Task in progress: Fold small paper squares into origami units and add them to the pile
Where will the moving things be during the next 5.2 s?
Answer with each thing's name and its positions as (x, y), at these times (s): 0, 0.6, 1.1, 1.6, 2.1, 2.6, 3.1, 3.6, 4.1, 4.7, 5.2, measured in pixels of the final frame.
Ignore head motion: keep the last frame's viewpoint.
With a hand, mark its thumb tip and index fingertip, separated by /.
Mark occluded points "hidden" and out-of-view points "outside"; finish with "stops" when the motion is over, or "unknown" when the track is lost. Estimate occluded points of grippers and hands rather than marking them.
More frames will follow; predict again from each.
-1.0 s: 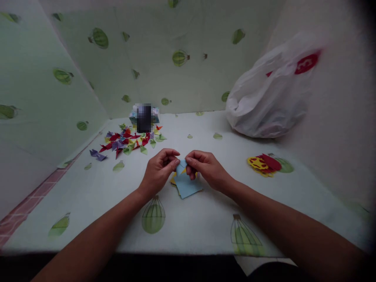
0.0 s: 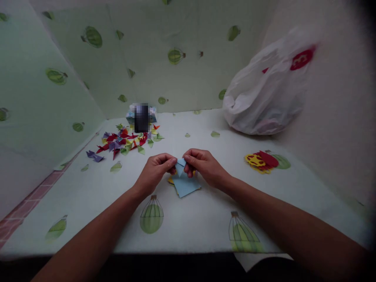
left hand: (178, 159)/(178, 165) (177, 158)/(176, 164) (177, 159)/(176, 163) (177, 159)/(172, 166) (177, 158)/(176, 165) (179, 160)/(177, 166) (180, 166)/(178, 170) (182, 164)/(178, 169) (180, 163)/(178, 160) (176, 158)/(173, 154) (176, 158)/(172, 155)
right hand: (183, 156)/(185, 164) (183, 156)/(183, 161) (183, 161)/(187, 164) (181, 158)/(185, 167) (182, 159)/(189, 165) (180, 160)/(189, 166) (179, 163)/(184, 167) (181, 161)/(184, 167) (183, 156)/(190, 167) (178, 163)/(186, 167) (179, 163)/(184, 167)

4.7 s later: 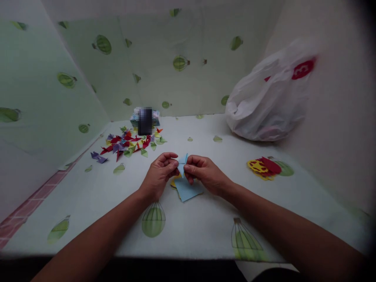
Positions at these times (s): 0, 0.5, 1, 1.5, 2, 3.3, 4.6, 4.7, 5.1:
folded light blue paper square: (182, 166) (183, 166) (188, 166) (187, 167) (182, 167) (184, 169) (187, 169) (187, 169) (187, 173)
left hand: (180, 162)/(176, 157) (180, 162)/(176, 159) (188, 170)/(184, 166) (189, 173)/(186, 165) (178, 172)/(182, 166) (179, 173)/(182, 169) (185, 165)/(183, 168) stops
right hand: (182, 167)/(189, 171) (183, 167)/(187, 170) (190, 170)/(195, 173) stops

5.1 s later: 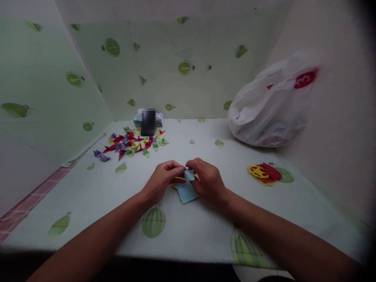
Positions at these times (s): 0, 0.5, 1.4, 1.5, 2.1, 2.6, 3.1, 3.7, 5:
folded light blue paper square: (189, 175) (190, 175) (189, 173) (189, 172) (186, 169) (186, 162) (185, 162) (187, 164) (184, 171)
left hand: (186, 167)/(183, 172) (187, 169)/(183, 173) (186, 168)/(184, 172) (186, 168)/(184, 173) (184, 164)/(182, 169) (184, 164)/(180, 166) (185, 167)/(179, 160) (184, 166)/(182, 165) (186, 171)/(185, 169)
right hand: (193, 172)/(187, 171) (193, 172)/(189, 175) (196, 173)/(189, 173) (195, 173)/(188, 173) (188, 167)/(190, 169) (194, 158)/(196, 159) (188, 167)/(189, 167) (190, 165)/(189, 167) (189, 170)/(187, 174)

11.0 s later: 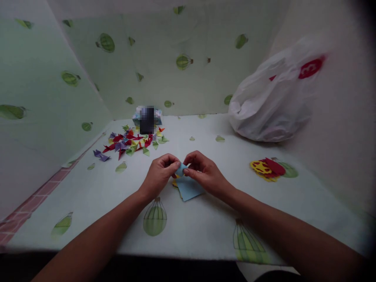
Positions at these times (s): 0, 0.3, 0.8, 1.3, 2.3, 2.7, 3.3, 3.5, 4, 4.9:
left hand: (181, 163)/(180, 166) (183, 164)/(183, 167) (184, 164)/(184, 168) (188, 168)/(183, 167) (181, 161)/(178, 165) (179, 159)/(176, 163) (189, 168)/(184, 165) (188, 166)/(183, 169) (184, 162)/(182, 166) (185, 165)/(184, 163)
right hand: (184, 171)/(185, 167) (186, 168)/(187, 171) (186, 168)/(189, 172) (187, 167)/(189, 172) (181, 170)/(191, 175) (182, 170)/(187, 173) (185, 165)/(190, 171) (185, 165)/(189, 169) (186, 165)/(190, 169) (188, 160)/(187, 169)

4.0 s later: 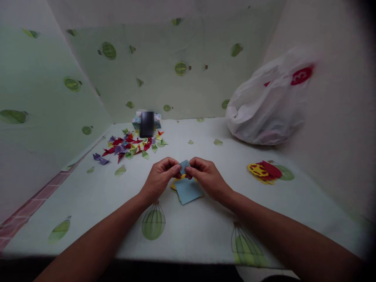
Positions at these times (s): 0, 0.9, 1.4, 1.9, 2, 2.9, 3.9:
left hand: (183, 165)/(180, 169) (183, 168)/(182, 166) (183, 168)/(181, 166) (184, 170)/(181, 169) (184, 170)/(181, 170) (188, 174)/(181, 180) (186, 169)/(182, 170)

